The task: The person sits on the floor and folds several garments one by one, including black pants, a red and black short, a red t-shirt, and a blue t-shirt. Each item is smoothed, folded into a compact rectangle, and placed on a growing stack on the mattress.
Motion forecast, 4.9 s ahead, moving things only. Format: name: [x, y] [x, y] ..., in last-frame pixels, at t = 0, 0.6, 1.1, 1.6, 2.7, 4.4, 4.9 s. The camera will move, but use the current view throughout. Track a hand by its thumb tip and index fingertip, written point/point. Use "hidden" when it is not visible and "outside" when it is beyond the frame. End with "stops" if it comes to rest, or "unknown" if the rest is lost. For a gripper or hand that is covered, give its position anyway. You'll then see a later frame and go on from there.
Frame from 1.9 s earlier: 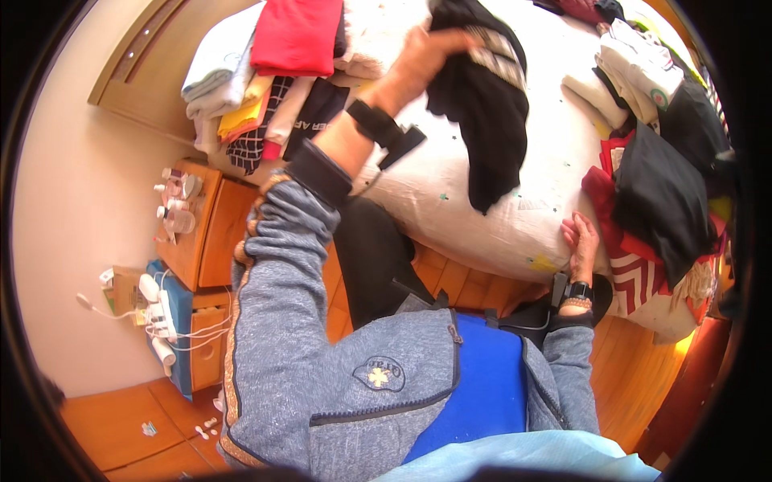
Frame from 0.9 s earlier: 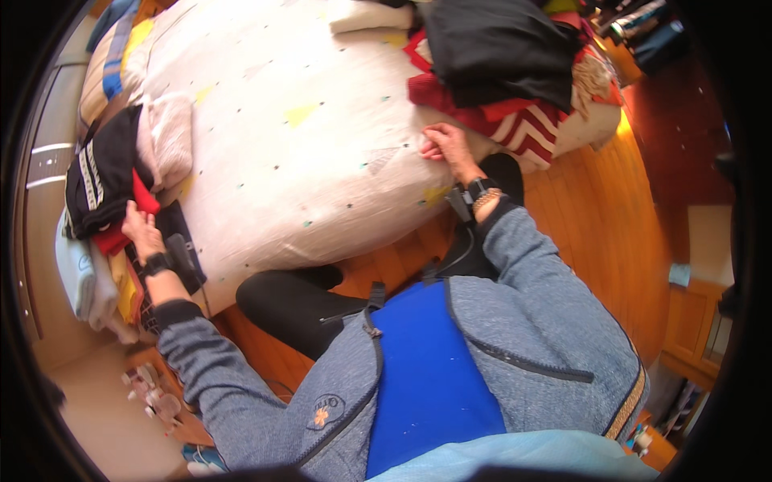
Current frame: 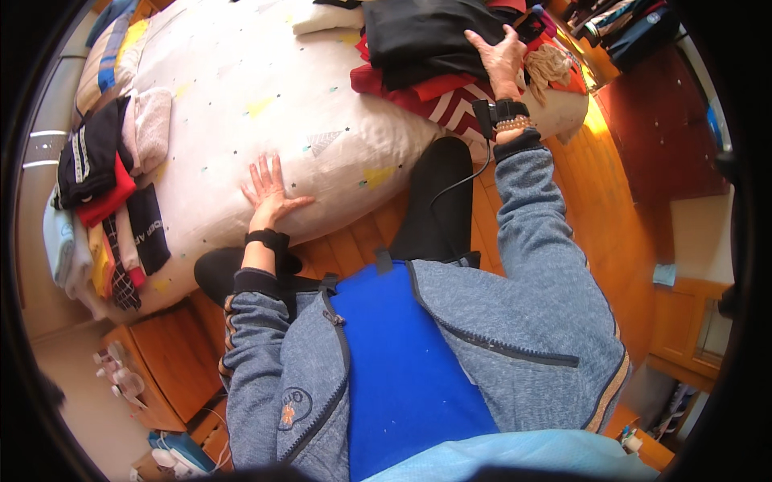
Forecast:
black pants with elastic waistband: [437, 39] [420, 46] [298, 135] [285, 164] [299, 140] [276, 179] [271, 194]
left hand: [312, 204]/[274, 154] [315, 201]/[276, 151] [289, 165]/[265, 147] [246, 188]/[262, 171] [250, 168]/[252, 163] [156, 257]/[145, 239] [146, 262]/[137, 242]
right hand: [464, 34]/[508, 28] [414, 16]/outside [280, 174]/[281, 146] [338, 145]/[339, 145] [332, 141]/[335, 116] [466, 74]/[473, 57] [414, 50]/[409, 33]

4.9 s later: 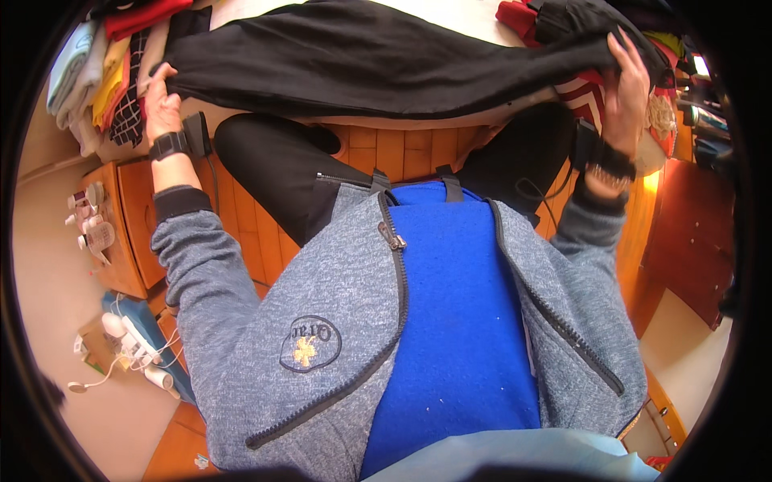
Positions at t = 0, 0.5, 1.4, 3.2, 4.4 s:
black pants with elastic waistband: [380, 63] [371, 23] [349, 29] [299, 60] [355, 55]
left hand: [170, 90]/[168, 64] [126, 97]/[122, 73] [355, 68]/[363, 36] [200, 78]/[206, 72] [299, 29]/[288, 9]
right hand: [615, 44]/[615, 27] [611, 51]/[621, 47] [626, 43]/[631, 35] [424, 32]/[434, 29] [474, 69]/[491, 50]

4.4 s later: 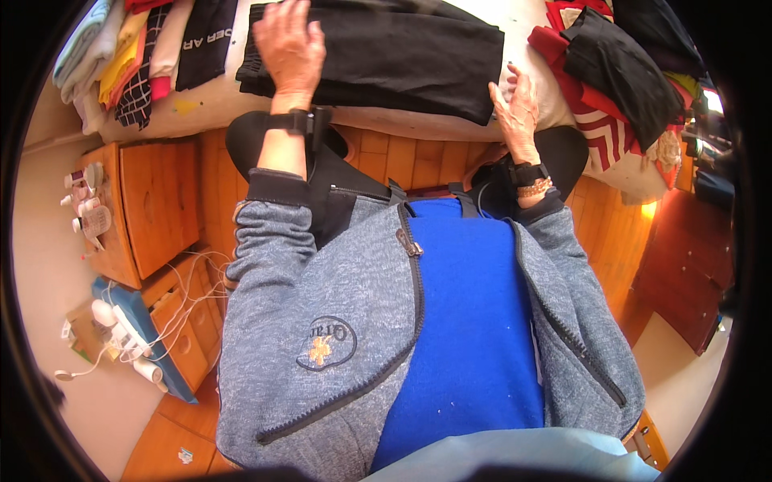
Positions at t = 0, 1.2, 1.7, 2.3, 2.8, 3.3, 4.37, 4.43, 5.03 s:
black pants with elastic waistband: [376, 58] [376, 58] [376, 58] [370, 57] [337, 52] stops
left hand: [321, 26]/[313, 5] [423, 41]/[407, 6] [382, 33]/[366, 3] [424, 77]/[418, 42] [398, 88]/[402, 79] [386, 89]/[390, 87] [348, 26]/[342, 16] [358, 28]/[346, 12] [303, 50]/[286, 27]
right hand: [488, 83]/[505, 66] [439, 60]/[442, 31] [475, 60]/[506, 41] [490, 81]/[492, 67] [344, 53]/[355, 23] [407, 25]/[429, 5] [366, 56]/[365, 23] [366, 57]/[365, 24] [401, 53]/[438, 33]

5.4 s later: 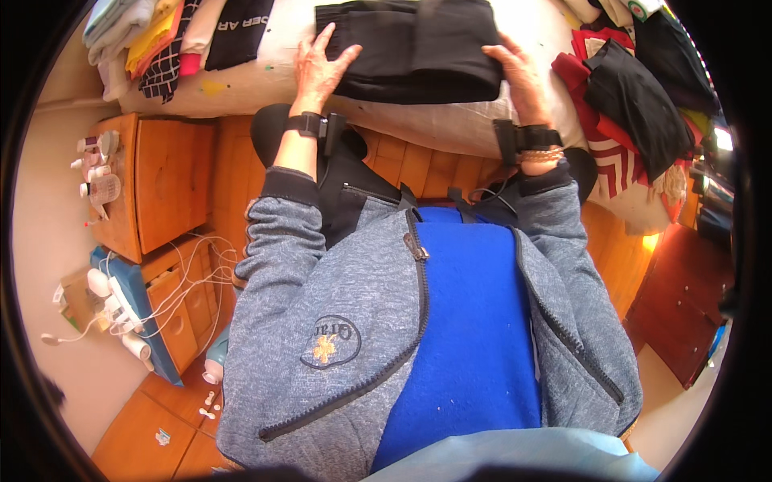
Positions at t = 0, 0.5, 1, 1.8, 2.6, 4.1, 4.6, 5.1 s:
black pants with elastic waistband: [410, 51] [421, 53] [382, 41] [381, 46] [398, 43] outside stops
black shorts with belt loops: [637, 106] [637, 106] [637, 106] [637, 106] [637, 106] [637, 106] [624, 97] [602, 94]
left hand: [360, 52]/[329, 23] [365, 36]/[348, 51] [362, 46]/[367, 48] [359, 45]/[363, 47] [347, 44]/[362, 26] [382, 83]/[385, 44] [381, 95]/[391, 51] [460, 91]/[451, 94]
right hand: [485, 49]/[487, 31] [476, 48]/[486, 22] [353, 81]/[359, 49] [406, 158]/[388, 118] [482, 93]/[494, 69] [500, 86]/[511, 65] [650, 133]/[661, 150] [567, 87]/[569, 75]

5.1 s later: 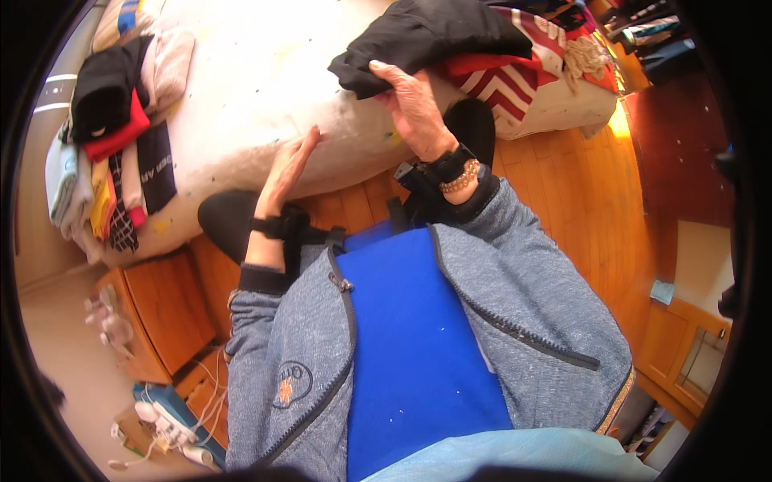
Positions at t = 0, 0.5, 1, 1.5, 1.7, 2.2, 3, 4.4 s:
black shorts with belt loops: [425, 39] [363, 109] [326, 109] [290, 101] [290, 101] [294, 98] [292, 100] [273, 101]
left hand: [316, 132]/[323, 135] [299, 138]/[311, 130] [239, 129]/[240, 119] [225, 141]/[203, 129] [276, 122]/[253, 101] [300, 136]/[276, 108] [293, 122]/[260, 100] [285, 116]/[285, 103]
right hand: [374, 64]/[376, 51] [376, 128]/[356, 151] [407, 74]/[401, 72] [388, 99]/[392, 94] [380, 76]/[390, 62] [373, 79]/[388, 68] [325, 93]/[321, 67] [306, 78]/[313, 63]

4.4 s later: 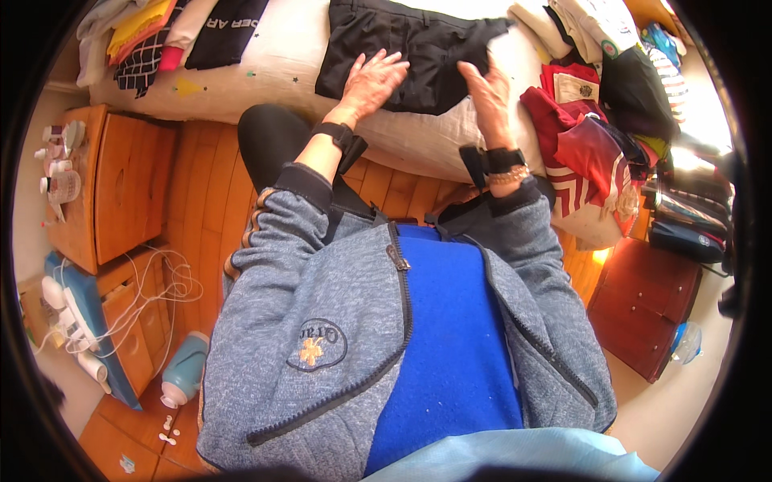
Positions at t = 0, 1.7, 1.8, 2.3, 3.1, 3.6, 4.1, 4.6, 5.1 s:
black shorts with belt loops: [408, 55] [432, 108] [445, 121] [461, 131] [449, 123] outside [229, 35] [221, 23] [221, 23]
left hand: [405, 76]/[409, 64] [442, 111]/[424, 91] [450, 122]/[435, 102] [437, 162]/[443, 138] [426, 154]/[426, 115] [260, 40]/[241, 22] [201, 64]/[174, 76] [259, 40]/[230, 15] [283, 36]/[273, 5]
right hand: [460, 66]/[470, 59] [496, 98]/[470, 87] [503, 104]/[473, 90] [502, 112]/[491, 103] [511, 110]/[495, 96] outside [451, 124]/[445, 112] [463, 126]/[465, 112] [443, 127]/[449, 108]

